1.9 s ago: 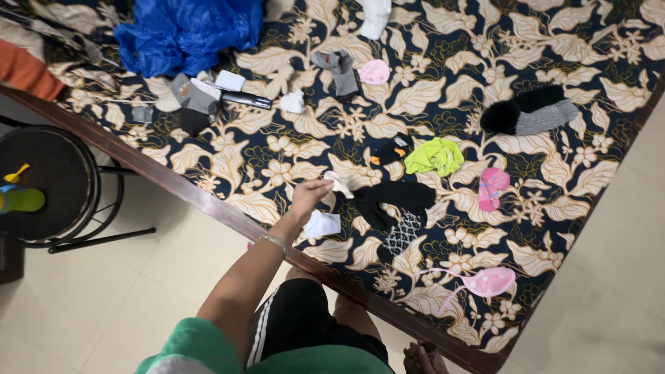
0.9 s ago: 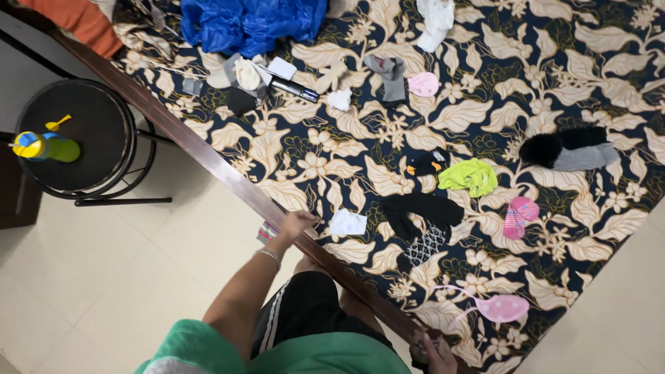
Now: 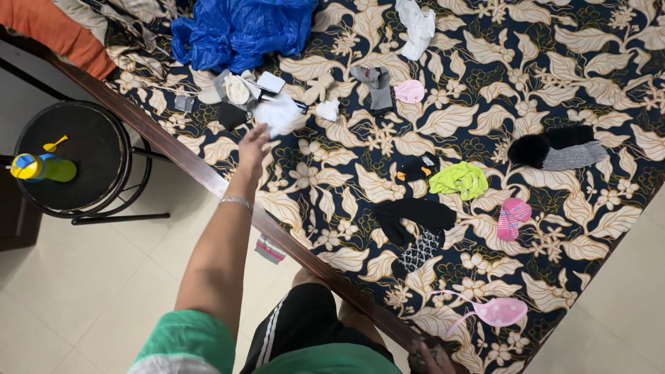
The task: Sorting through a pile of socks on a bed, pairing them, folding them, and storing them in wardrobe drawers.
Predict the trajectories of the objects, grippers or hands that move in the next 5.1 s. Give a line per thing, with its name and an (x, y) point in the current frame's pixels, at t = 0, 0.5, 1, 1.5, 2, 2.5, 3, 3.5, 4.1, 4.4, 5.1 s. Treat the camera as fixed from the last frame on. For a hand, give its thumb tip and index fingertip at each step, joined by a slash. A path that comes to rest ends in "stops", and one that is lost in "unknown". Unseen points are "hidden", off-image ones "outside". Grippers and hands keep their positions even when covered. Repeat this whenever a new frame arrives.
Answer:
flat white sock: (277, 114) (236, 91) (236, 91) (236, 91) (236, 91) (236, 91) (236, 91) (236, 91) (236, 91) hidden hidden
brown sock bundle: (421, 357) (417, 353) (421, 368) outside (461, 320) (470, 347) (455, 344) outside outside outside outside
lime green cloth: (459, 180) (459, 180) (459, 180) (502, 186) (489, 298) (477, 346) (453, 342) outside outside outside outside
left hand: (269, 136)/(270, 127) (341, 204)/(338, 198) (424, 215)/(432, 200) (457, 226)/(470, 210) (416, 336)/(428, 334) (444, 298)/(445, 288) (415, 293)/(406, 288) (414, 364)/outside outside outside outside
right hand: (424, 346)/(423, 335) (423, 342)/(421, 334) (419, 373)/(431, 365) outside/(432, 369) (471, 326)/(462, 300) (482, 362)/(472, 327) (456, 359)/(460, 334) outside outside outside outside

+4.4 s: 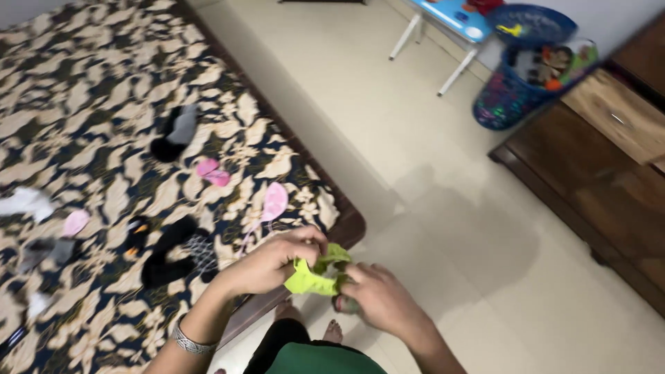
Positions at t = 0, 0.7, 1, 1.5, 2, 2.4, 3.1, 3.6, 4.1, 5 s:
brown sock bundle: (347, 302) (477, 224) (503, 264) (467, 253) (508, 264) (479, 293) (542, 237) (486, 253) (509, 248) hidden
lime green cloth: (317, 272) (464, 187) (484, 220) (470, 203) (523, 249) (495, 282) (471, 194) (465, 204) (496, 225) hidden
wooden wardrobe drawer: (617, 118) (617, 118) (617, 118) (617, 118) (597, 199) (552, 189) (630, 167) (630, 167) (588, 211) (452, 229)
left hand: (290, 268)/(307, 263) (458, 205)/(465, 184) (469, 244)/(489, 220) (447, 211)/(452, 210) (535, 191)/(543, 184) (479, 194)/(489, 184) (480, 183)/(481, 181) (469, 188)/(472, 190) (496, 215)/(498, 206) (375, 224)/(378, 226)
right hand: (348, 304)/(345, 295) (468, 231)/(477, 211) (489, 264)/(505, 242) (458, 252)/(474, 238) (486, 258)/(513, 252) (466, 288)/(493, 290) (532, 231)/(541, 239) (495, 255)/(500, 259) (510, 287)/(509, 287) (445, 257)/(448, 256)

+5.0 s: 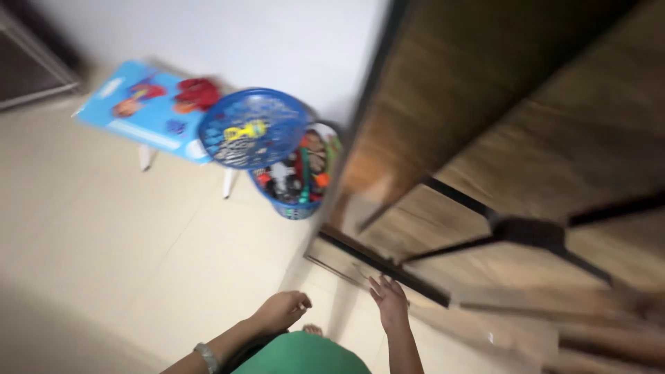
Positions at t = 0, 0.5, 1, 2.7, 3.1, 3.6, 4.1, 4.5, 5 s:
wooden wardrobe drawer: (369, 272) (288, 247) hidden hidden hidden hidden hidden hidden hidden
left hand: (302, 310)/(306, 307) outside outside outside outside outside outside outside outside
right hand: (380, 282)/(384, 278) (239, 358)/(238, 356) outside unknown

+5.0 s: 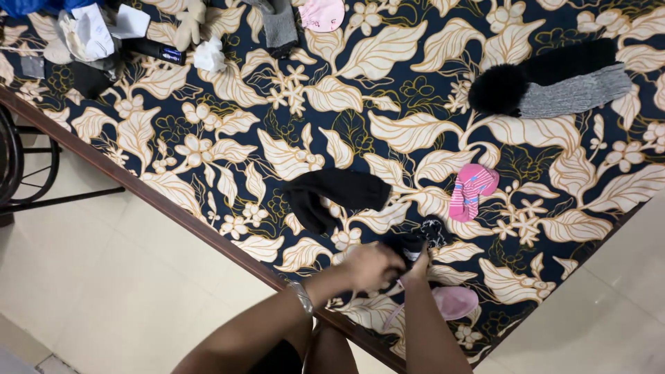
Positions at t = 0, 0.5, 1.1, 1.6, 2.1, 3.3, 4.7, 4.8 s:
black sock with white lattice pattern: (428, 233) (430, 227) (386, 267) (353, 245) (259, 203) outside stops
black sock with orange patches: (403, 252) (399, 257) (367, 293) (328, 261) (235, 220) (43, 26) stops
long plain black sock: (332, 193) (324, 197) (185, 262) (40, 144) (52, 56) stops
small beige glove: (190, 23) (190, 23) (190, 23) (190, 23) (190, 23) outside (310, 184) (308, 183)
light pink baby mitten: (322, 12) (322, 12) (322, 12) (322, 12) (322, 12) (322, 12) (322, 12) outside
left hand: (390, 272)/(398, 258) (305, 172)/(315, 167) (203, 253)/(208, 247) (13, 134)/(12, 124) (165, 187)/(186, 177) (195, 36)/(192, 6) (292, 34)/(300, 26) (302, 38)/(305, 29)
right hand: (426, 240)/(406, 233) (423, 230)/(408, 229) (391, 270)/(374, 267) (331, 256)/(330, 245) (221, 223)/(228, 217) (288, 201)/(315, 165) (294, 193)/(305, 197) (293, 197)/(305, 199)

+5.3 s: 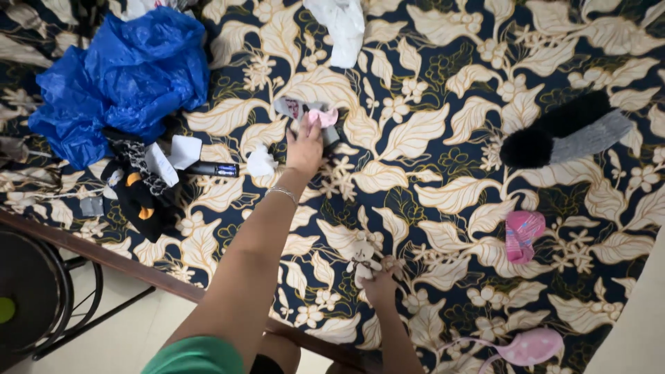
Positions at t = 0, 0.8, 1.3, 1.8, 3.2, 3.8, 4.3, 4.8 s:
small beige glove: (363, 262) (368, 253) (364, 329) hidden hidden hidden hidden hidden
light pink baby mitten: (321, 118) (214, 179) (99, 244) stops
grey sock with dark print: (306, 115) (161, 187) (182, 197) (307, 329) (335, 355) (351, 366) (341, 359) outside
left hand: (325, 148)/(316, 121) (116, 203)/(118, 214) (150, 227)/(162, 220) outside outside outside outside outside
right hand: (358, 279)/(368, 274) (367, 256)/(368, 256) (366, 316)/(367, 308) outside/(314, 349) outside outside outside outside

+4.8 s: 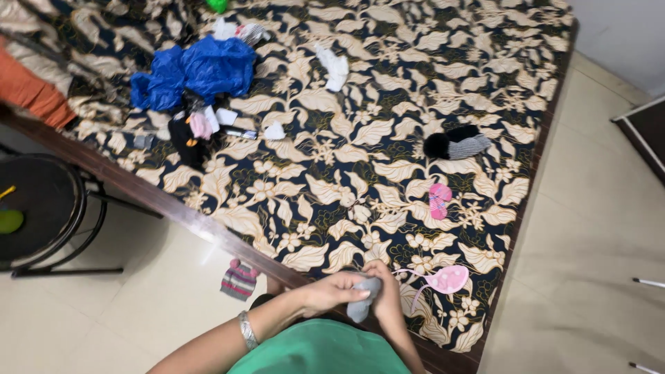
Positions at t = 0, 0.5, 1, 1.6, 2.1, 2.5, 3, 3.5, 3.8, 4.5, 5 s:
grey sock with dark print: (364, 298) (366, 292) (361, 278) (414, 285) (409, 277) (420, 328) outside outside outside outside outside
left hand: (366, 294)/(372, 294) (353, 283)/(357, 277) (355, 250)/(364, 254) (382, 243)/(389, 252) (384, 226)/(384, 227) (435, 315)/(434, 307) outside outside outside outside outside
right hand: (368, 280)/(366, 270) (374, 294)/(370, 274) (378, 276)/(367, 261) (457, 319)/(415, 262) (467, 303)/(468, 284) (452, 360)/(491, 342) outside outside outside outside outside

